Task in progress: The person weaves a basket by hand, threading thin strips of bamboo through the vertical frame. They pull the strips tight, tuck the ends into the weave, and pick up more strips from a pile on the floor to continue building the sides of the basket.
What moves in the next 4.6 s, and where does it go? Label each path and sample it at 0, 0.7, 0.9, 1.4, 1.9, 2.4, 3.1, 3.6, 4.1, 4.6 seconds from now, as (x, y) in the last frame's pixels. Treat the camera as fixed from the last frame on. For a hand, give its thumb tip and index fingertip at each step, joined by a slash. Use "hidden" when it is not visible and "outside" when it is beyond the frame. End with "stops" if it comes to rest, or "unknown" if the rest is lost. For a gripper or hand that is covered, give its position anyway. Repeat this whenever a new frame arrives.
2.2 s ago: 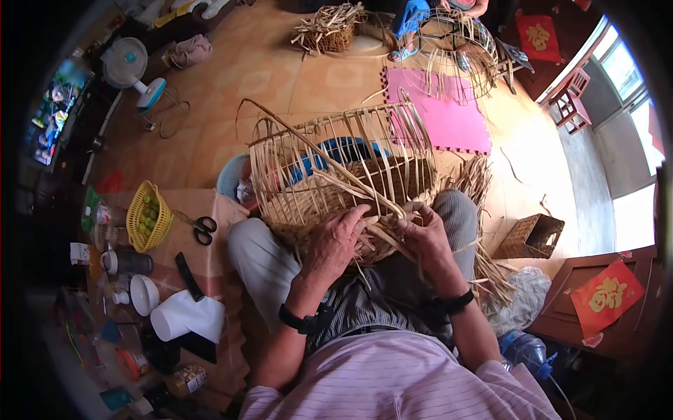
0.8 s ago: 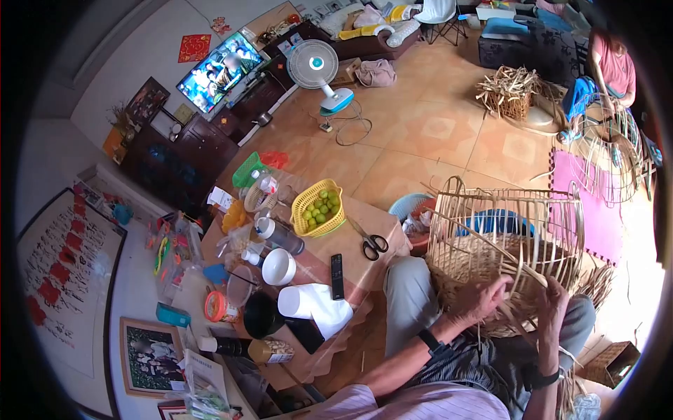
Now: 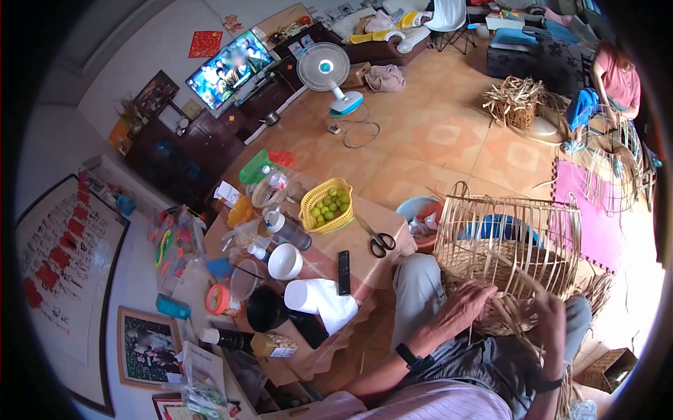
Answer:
left hand: (482, 302)/(494, 287) (480, 293)/(493, 284) (492, 299)/(507, 287) (496, 293)/(502, 283) (501, 292)/(502, 285) (499, 291)/(502, 287) (494, 291)/(507, 277) (488, 295)/(498, 285) (494, 299)/(501, 294) (498, 293)/(506, 285)
right hand: (541, 295)/(537, 302) (603, 327)/(594, 333) (609, 347)/(600, 355) (568, 314)/(571, 300) (602, 312)/(605, 300) (527, 324)/(526, 309) (505, 296)/(515, 291) (507, 297)/(516, 292) (528, 309)/(532, 295) (517, 324)/(521, 320)

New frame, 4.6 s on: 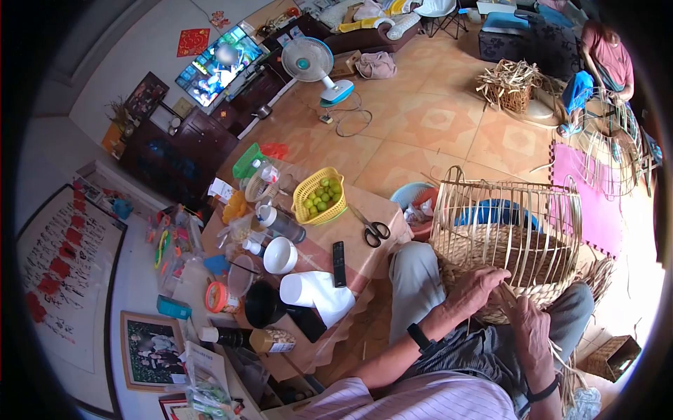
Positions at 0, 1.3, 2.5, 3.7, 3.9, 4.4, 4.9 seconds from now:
left hand: (497, 282)/(505, 273) (491, 289)/(503, 279) (509, 307)/(503, 266) (501, 289)/(504, 282) (502, 291)/(502, 280) (501, 292)/(502, 287) (508, 284)/(501, 281)
right hand: (517, 313)/(522, 309) (517, 327)/(515, 331) (519, 254)/(519, 254) (508, 274)/(510, 261) (509, 277)/(511, 259) (516, 283)/(524, 271) (536, 266)/(543, 265)

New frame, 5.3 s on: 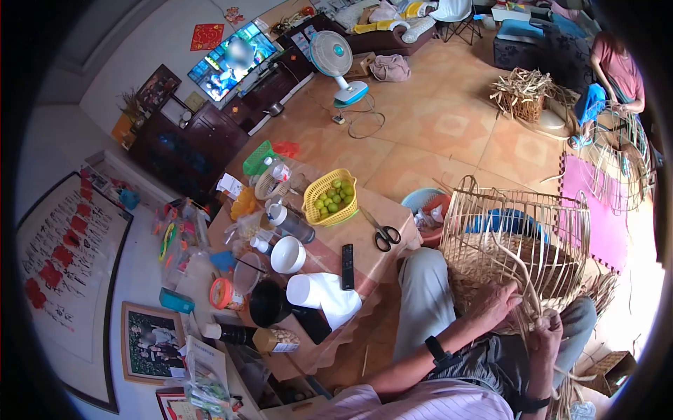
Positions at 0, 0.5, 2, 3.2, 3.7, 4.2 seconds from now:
large half-woven basket: (512, 253) (513, 255) (525, 262) (520, 261) (523, 257) (517, 257)
left hand: (520, 297)/(511, 291) (517, 293)/(510, 294) (515, 288)/(526, 288) (522, 297)/(519, 289) stops
right hand: (541, 317)/(547, 311) (529, 299)/(536, 295) (509, 343)/(513, 335) unknown

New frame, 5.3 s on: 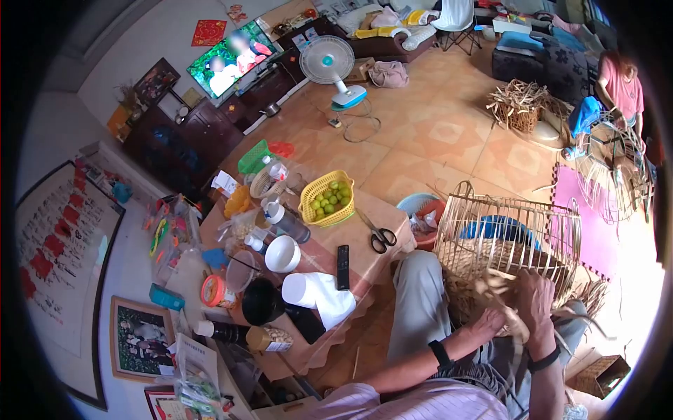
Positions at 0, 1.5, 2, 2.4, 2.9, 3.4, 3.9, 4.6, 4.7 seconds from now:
large half-woven basket: (505, 259) (509, 260) (508, 259) (507, 260) (511, 263) (517, 263) stops
left hand: (490, 325)/(500, 309) (516, 302)/(523, 288) (511, 305)/(526, 290) (519, 297)/(524, 291) (518, 297)/(528, 291) (520, 296)/(525, 290) (521, 298)/(526, 291) (516, 309)/(526, 293) (520, 308)/(526, 293)
right hand: (523, 282)/(523, 279) (529, 307)/(536, 295) (547, 317)/(557, 307) (529, 300)/(536, 292) (579, 327)/(574, 331) (600, 338)/(584, 343) (520, 328)/(531, 324) (542, 321)/(527, 324) (564, 312)/(543, 315)

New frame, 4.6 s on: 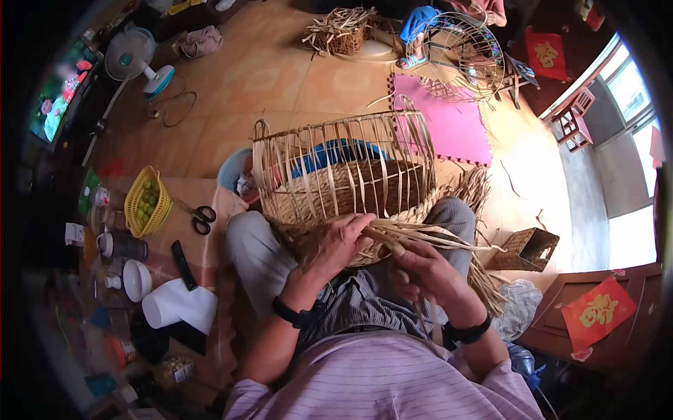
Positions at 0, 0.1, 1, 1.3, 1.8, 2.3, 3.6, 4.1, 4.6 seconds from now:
large half-woven basket: (345, 187) (346, 186) (343, 187) (342, 188) (346, 182) (346, 183) (346, 176) (361, 174) (364, 170)
left hand: (368, 237)/(372, 216) (373, 234)/(372, 215) (386, 236)/(369, 202) (379, 233)/(372, 215) (380, 240)/(377, 221) (383, 227)/(369, 224) (359, 220)/(348, 231) (330, 223)/(320, 228) (322, 221)/(311, 226)
right hand: (402, 244)/(384, 253) (427, 226)/(399, 237) (367, 177)/(369, 180) (377, 203)/(372, 194) (373, 213)/(371, 190) (416, 218)/(410, 212) (405, 190)/(402, 192) (433, 212)/(424, 214) (490, 252)/(486, 254)

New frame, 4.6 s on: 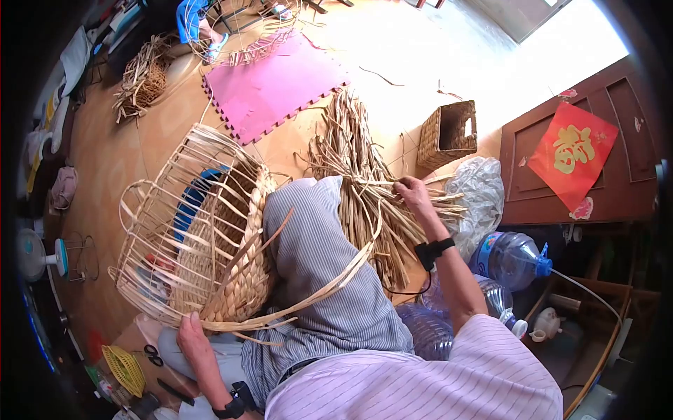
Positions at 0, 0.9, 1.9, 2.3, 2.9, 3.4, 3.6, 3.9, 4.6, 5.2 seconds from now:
tied bundle of weaving strips: (400, 205) (391, 200) (402, 181) (334, 226) (281, 246) (314, 227) (326, 226) (325, 231) (328, 226) (335, 229)
left hand: (193, 314)/(195, 320) (193, 315)/(194, 322) (184, 323)/(181, 320) (288, 280)/(272, 248) (325, 233)/(325, 228) (326, 211)/(331, 211) (334, 212)/(334, 212) (327, 210)/(323, 199) (339, 214)/(329, 204) (347, 223)/(349, 223)
right hand: (394, 183)/(392, 186) (362, 198)/(364, 196) (413, 168)/(407, 160) (348, 230)/(345, 210) (320, 282)/(318, 263) (351, 233)/(359, 228) (371, 227)/(377, 225) (358, 214)/(368, 197) (354, 231)/(367, 231) (360, 234)/(364, 232)

